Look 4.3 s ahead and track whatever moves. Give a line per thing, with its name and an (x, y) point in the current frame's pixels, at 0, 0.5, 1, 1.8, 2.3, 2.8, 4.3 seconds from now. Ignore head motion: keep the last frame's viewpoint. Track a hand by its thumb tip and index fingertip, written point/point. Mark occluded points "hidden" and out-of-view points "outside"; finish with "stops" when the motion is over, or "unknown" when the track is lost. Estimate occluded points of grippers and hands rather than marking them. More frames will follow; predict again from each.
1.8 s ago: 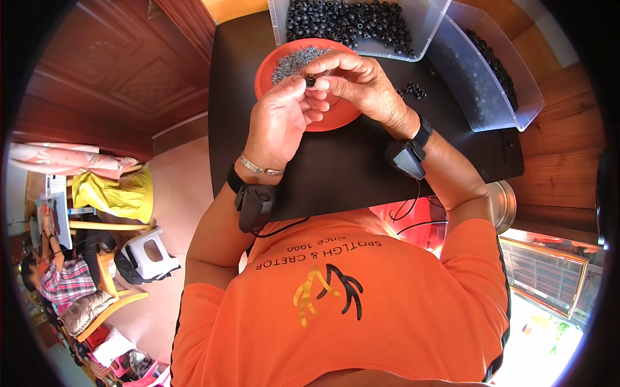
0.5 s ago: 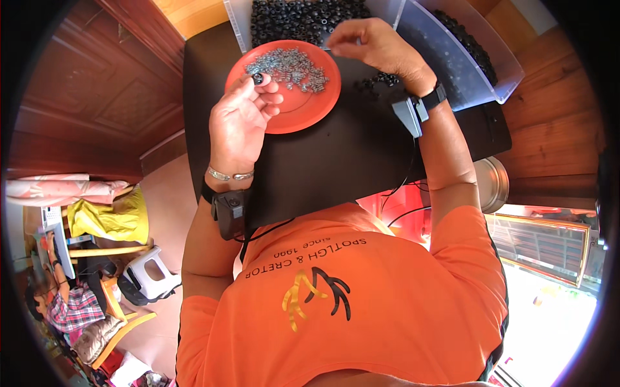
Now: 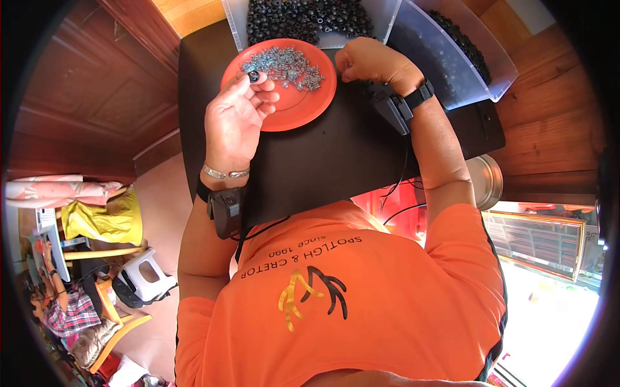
black plastic bead: (254, 76) (273, 84) (278, 83) (275, 84) stops
small black plastic insert: hidden hidden (285, 72) (284, 78) (288, 77) (283, 79) (272, 78)
left hand: (241, 77)/(257, 77) (261, 84)/(276, 87) (262, 84)/(281, 84) (260, 83)/(279, 86) (261, 85)/(277, 86) (259, 83)/(273, 85) (259, 84)/(270, 83)
right hand: (348, 78)/(347, 72) (297, 67)/(292, 66) (293, 73)/(280, 67) (294, 85)/(279, 76) (295, 82)/(287, 71) (291, 87)/(285, 75) (278, 94)/(276, 72)

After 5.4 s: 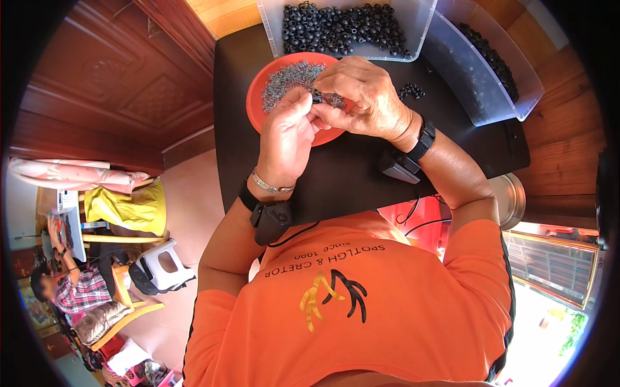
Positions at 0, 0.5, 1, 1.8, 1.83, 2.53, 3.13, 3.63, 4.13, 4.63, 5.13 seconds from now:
black plastic bead: hidden hidden hidden (367, 91) (367, 91) (367, 91) (356, 83) (347, 76) (328, 99) (330, 102) (335, 102)
left hand: (303, 93)/(313, 97) (296, 91)/(306, 90) (301, 88)/(311, 83) (316, 93)/(327, 102) (318, 95)/(329, 105) (334, 105)/(342, 115) (340, 110)/(346, 116) (333, 102)/(341, 104) (317, 96)/(332, 98) (318, 98)/(334, 95) (321, 101)/(336, 95)
right hand: (322, 107)/(324, 88) (317, 108)/(316, 82) (317, 108)/(308, 77) (461, 26)/(465, 21) (449, 33)/(452, 27) (402, 98)/(401, 88) (371, 76)/(368, 66) (354, 86)/(345, 71) (336, 110)/(326, 90) (333, 112)/(325, 94) (336, 112)/(332, 95)

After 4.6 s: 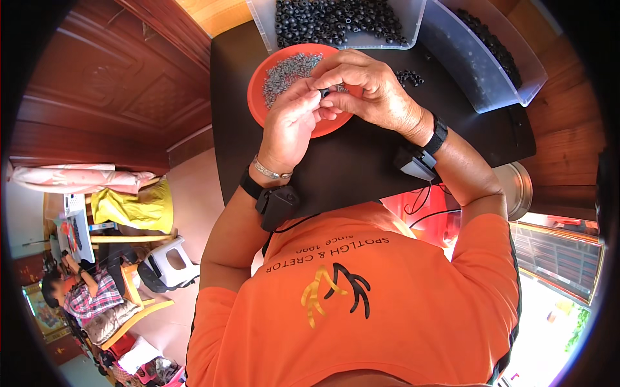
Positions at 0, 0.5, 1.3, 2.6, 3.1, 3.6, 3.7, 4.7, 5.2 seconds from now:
black plastic bead: (324, 93) (328, 93) (249, 66) (292, 74) (299, 78) (298, 78) (299, 77) (290, 73) (299, 79)
left hand: (312, 90)/(329, 86) (315, 93)/(331, 86) (242, 68)/(258, 61) (284, 73)/(300, 71) (293, 76)/(308, 77) (290, 78)/(304, 77) (291, 77)/(305, 76) (282, 74)/(295, 72) (290, 80)/(307, 80)
right hand: (329, 103)/(319, 85) (331, 103)/(326, 86) (328, 89)/(320, 84) (315, 61)/(309, 54) (314, 75)/(307, 69) (317, 79)/(305, 67) (321, 74)/(310, 61) (379, 62)/(373, 57) (327, 54)/(315, 51)

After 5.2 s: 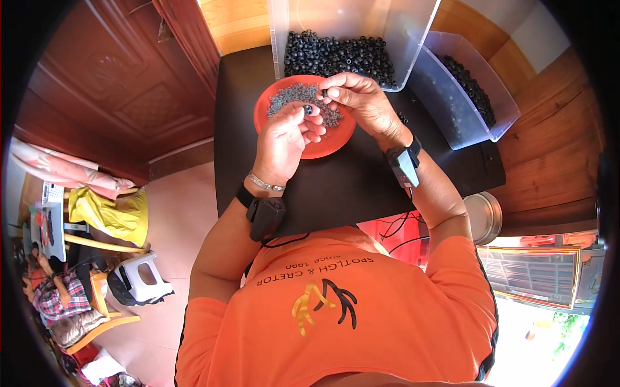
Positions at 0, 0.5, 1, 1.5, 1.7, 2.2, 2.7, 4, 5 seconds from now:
small black plastic insert: (325, 93) (313, 103) (311, 108) hidden hidden hidden hidden hidden hidden
right hand: (331, 90)/(321, 86) (321, 106)/(313, 100) (318, 110)/(317, 101) (312, 122)/(311, 103) (312, 123)/(310, 104) (319, 112)/(312, 105) (312, 126)/(307, 107) (311, 124)/(309, 107) (447, 46)/(453, 36)

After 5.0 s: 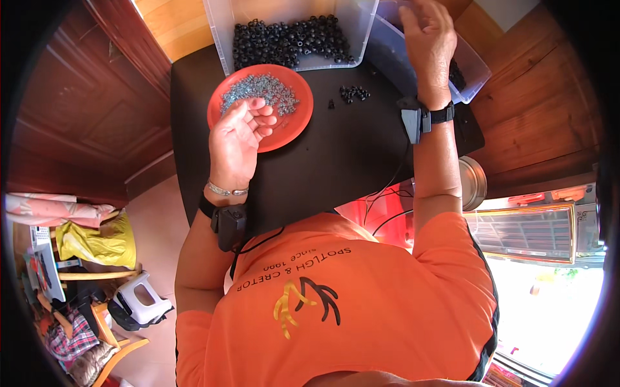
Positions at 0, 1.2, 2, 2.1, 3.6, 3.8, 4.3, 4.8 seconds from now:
small black plastic insert: hidden hidden (268, 99) hidden (263, 103) (262, 104) (261, 120) (260, 135)
left hand: (239, 104)/(256, 104) (239, 105)/(255, 106) (253, 106)/(264, 109) stops
right hand: (397, 9)/outside (321, 92)/(317, 85) (275, 99)/(266, 92) (277, 95)/(268, 86) (272, 105)/(260, 98) (272, 102)/(259, 93) (268, 111)/(260, 103) (299, 62)/(300, 56)

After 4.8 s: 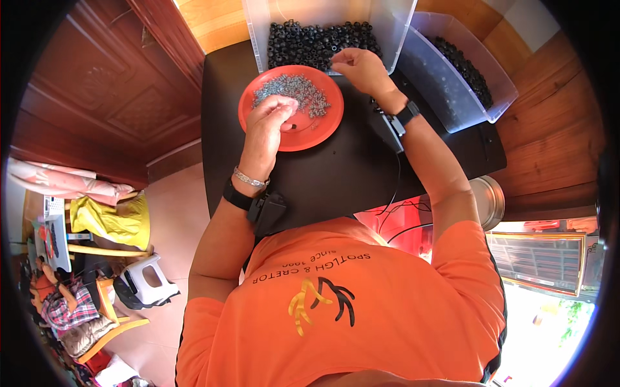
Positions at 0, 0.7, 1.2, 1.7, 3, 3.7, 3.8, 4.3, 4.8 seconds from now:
black plastic bead: hidden (296, 84) (290, 102) (292, 101) (255, 86) (259, 88) (259, 88) (291, 102) (291, 102)
left hand: (286, 105)/(297, 105) (273, 99)/(285, 98) (281, 100)/(293, 99) (280, 100)/(292, 97) (244, 89)/(258, 86) (246, 89)/(262, 86) (247, 89)/(263, 87) (281, 103)/(295, 101) (282, 102)/(293, 102)
right hand: (334, 66)/(335, 60) (303, 91)/(296, 80) (297, 106)/(288, 93) (298, 109)/(288, 94) (295, 118)/(289, 111) (317, 124)/(315, 122) (316, 123)/(315, 121) (305, 83)/(297, 82) (297, 98)/(288, 94)

